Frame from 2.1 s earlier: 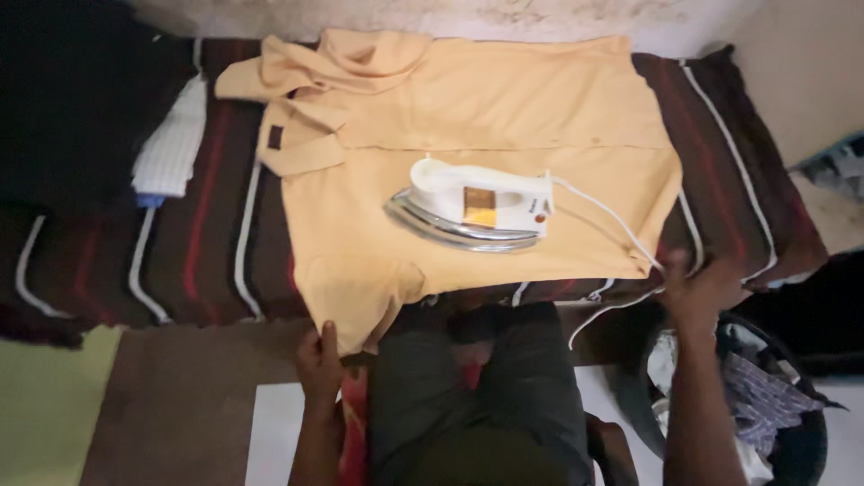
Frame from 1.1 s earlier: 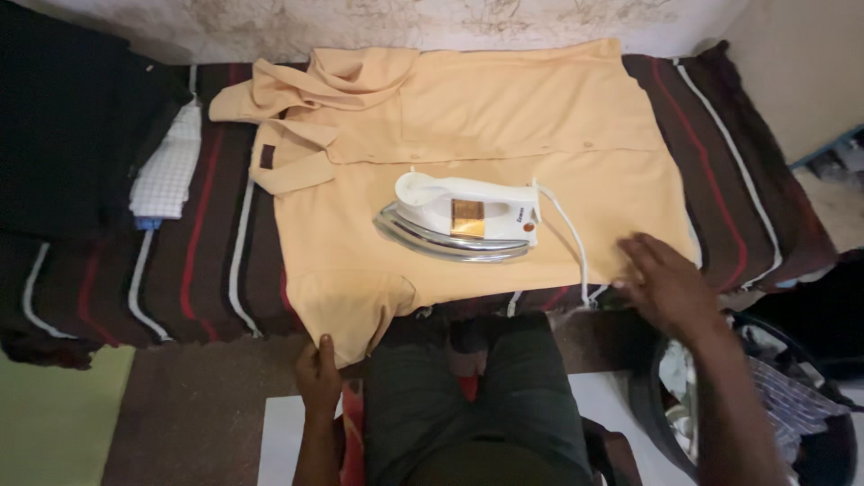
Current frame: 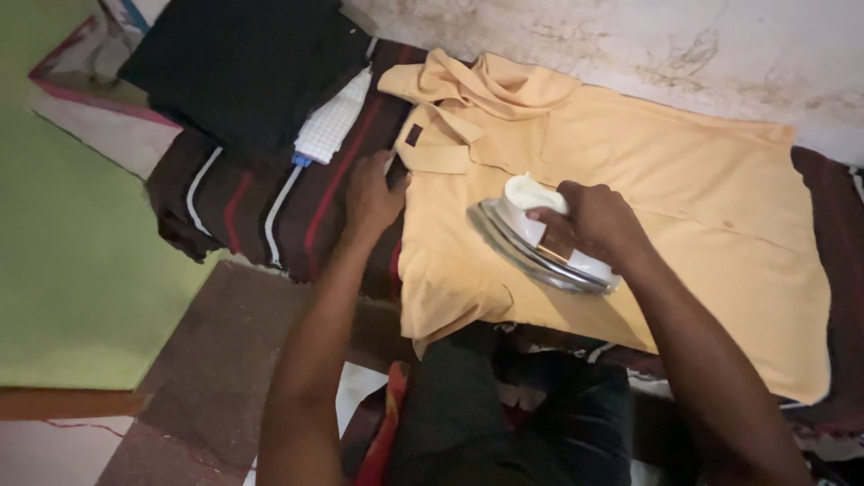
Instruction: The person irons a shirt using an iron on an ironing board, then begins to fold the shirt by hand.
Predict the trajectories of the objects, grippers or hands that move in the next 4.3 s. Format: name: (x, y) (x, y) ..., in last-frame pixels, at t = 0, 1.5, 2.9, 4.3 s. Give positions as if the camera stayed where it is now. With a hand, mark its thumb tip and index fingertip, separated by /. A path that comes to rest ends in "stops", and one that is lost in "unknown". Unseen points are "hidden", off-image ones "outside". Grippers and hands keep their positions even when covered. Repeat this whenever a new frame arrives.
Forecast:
white clothes iron: (543, 240) (493, 202) (478, 195) (468, 204)
left hand: (407, 176)/(389, 150) (425, 142)/(408, 128) (406, 146)/(408, 137) (403, 147)/(400, 141)
right hand: (527, 213)/(564, 212) (471, 174)/(509, 170) (453, 172)/(484, 164) (438, 177)/(473, 166)

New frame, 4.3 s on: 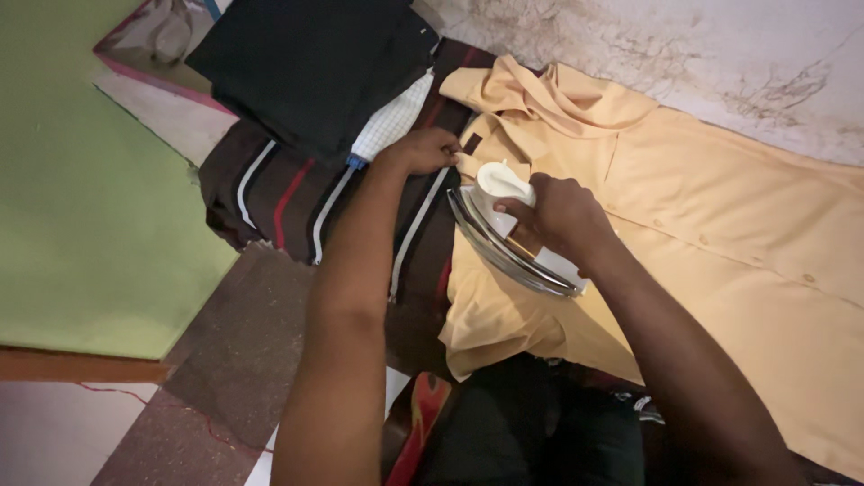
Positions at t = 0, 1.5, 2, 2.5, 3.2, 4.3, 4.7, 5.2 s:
white clothes iron: (518, 235) (517, 230) (582, 274) (639, 331) (641, 314) (784, 430) outside outside
pale orange button-up shirt: (655, 243) (651, 244) (650, 242) (659, 249) (660, 274) stops
left hand: (456, 161)/(454, 154) (453, 163)/(451, 158) (455, 159)/(456, 153) (478, 166)/(480, 138) (525, 209)/(528, 187) (570, 215)/(563, 213) (571, 217)/(568, 214) (645, 293)/(643, 256)
right hand: (495, 206)/(533, 198) (497, 201)/(542, 201) (559, 239)/(603, 246) (625, 290)/(666, 311) (632, 268)/(650, 292) (799, 390)/(824, 415) outside outside

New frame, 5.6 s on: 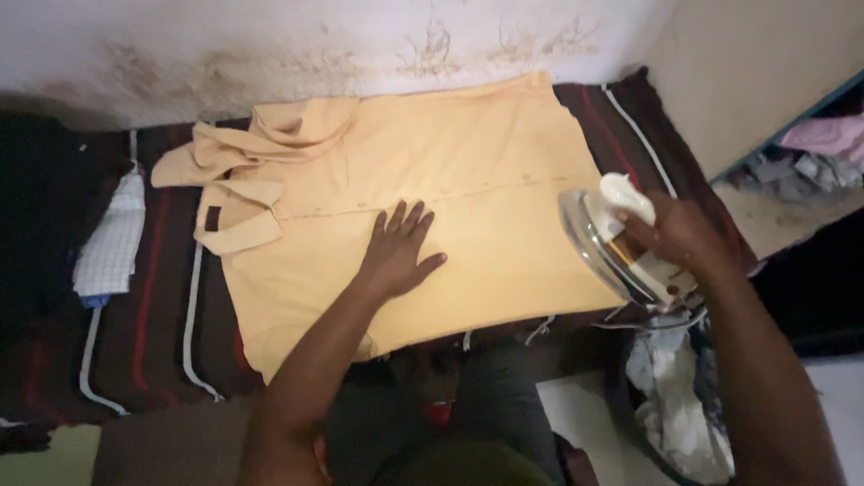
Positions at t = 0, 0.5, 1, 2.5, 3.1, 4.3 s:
white clothes iron: (626, 246) (618, 230) (614, 210) (653, 192) (648, 176) (648, 176)
pale orange button-up shirt: (412, 209) (412, 209) (412, 209) (412, 209) (407, 211) (407, 248)
left hand: (444, 257)/(427, 213) (442, 258)/(426, 215) (438, 266)/(422, 217) (366, 457)/(368, 432) (261, 356)/(242, 354) (272, 431)/(279, 422)
right hand: (617, 217)/(643, 205) (613, 193)/(639, 193) (611, 177)/(641, 179) (654, 177)/(685, 157) (616, 287)/(632, 282) (627, 358)/(633, 332)

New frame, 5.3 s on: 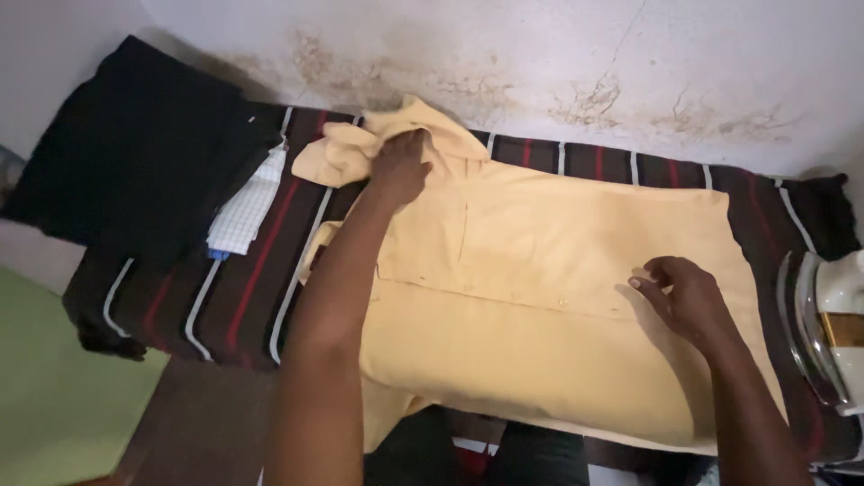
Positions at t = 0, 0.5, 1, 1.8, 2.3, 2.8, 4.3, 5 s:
left hand: (431, 172)/(420, 138) (440, 167)/(436, 138) (370, 170)/(361, 172) (336, 227)/(352, 222) (367, 201)/(383, 193) (479, 174)/(473, 153) (555, 210)/(531, 166) (559, 216)/(543, 174)
right hand: (632, 281)/(650, 270) (638, 248)/(655, 217) (635, 240)/(656, 208) (635, 240)/(656, 209) (637, 235)/(654, 215) (624, 214)/(640, 191) (668, 215)/(713, 198) (741, 222)/(760, 231)

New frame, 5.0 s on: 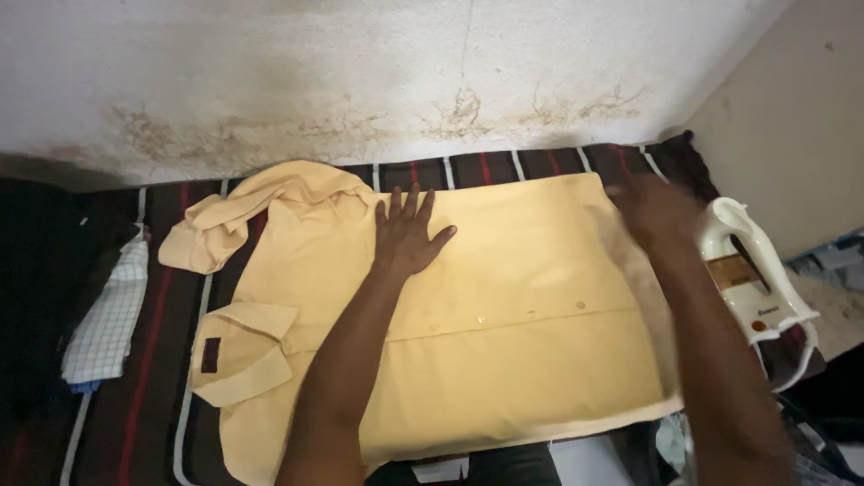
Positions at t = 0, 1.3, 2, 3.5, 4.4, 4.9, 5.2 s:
white clothes iron: (738, 273) (637, 279) (645, 265) (638, 277) (594, 231) (557, 212) (531, 202)
left hand: (455, 230)/(429, 191) (497, 272)/(465, 227) (496, 266)/(459, 218) (487, 246)/(448, 202) (479, 236)/(440, 196) (398, 224)/(378, 190) (377, 214)/(374, 190)
right hand: (615, 193)/(634, 196) (631, 247)/(651, 254) (637, 236)/(643, 249) (634, 236)/(663, 240) (586, 205)/(609, 193) (554, 191)/(582, 178) (523, 186)/(545, 166)

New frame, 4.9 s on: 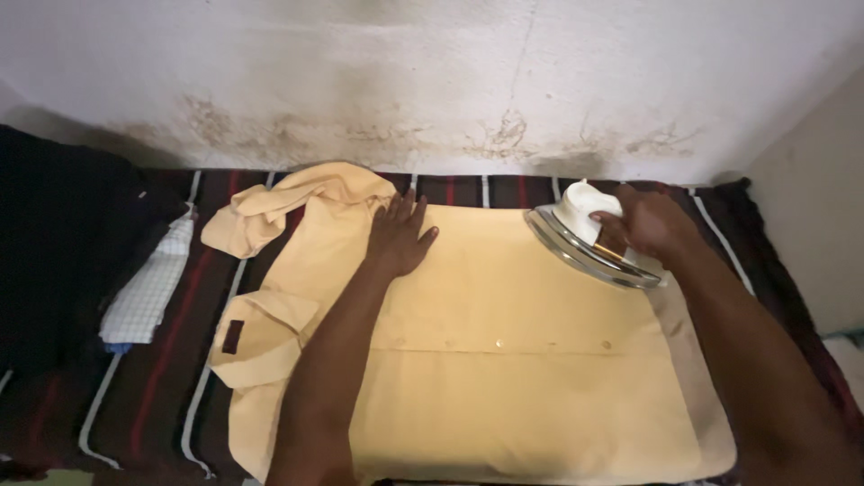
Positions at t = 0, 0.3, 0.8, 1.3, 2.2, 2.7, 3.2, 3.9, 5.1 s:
white clothes iron: (594, 238) (569, 225) (516, 212) (478, 208) (481, 212) (533, 213) (604, 213) (672, 243) (644, 301)
left hand: (435, 230)/(420, 196) (417, 218)/(416, 195) (410, 200)/(408, 197) (410, 199)/(408, 194) (409, 197)/(407, 189) (405, 194)/(403, 186) (403, 194)/(402, 185) (516, 258)/(500, 218) (508, 248)/(489, 208)
right hand: (593, 216)/(623, 208) (563, 209)/(587, 192) (511, 201)/(531, 182) (466, 196)/(490, 178) (466, 201)/(490, 183) (520, 202)/(542, 181) (598, 199)/(615, 185) (661, 210)/(692, 217) (636, 289)/(662, 270)

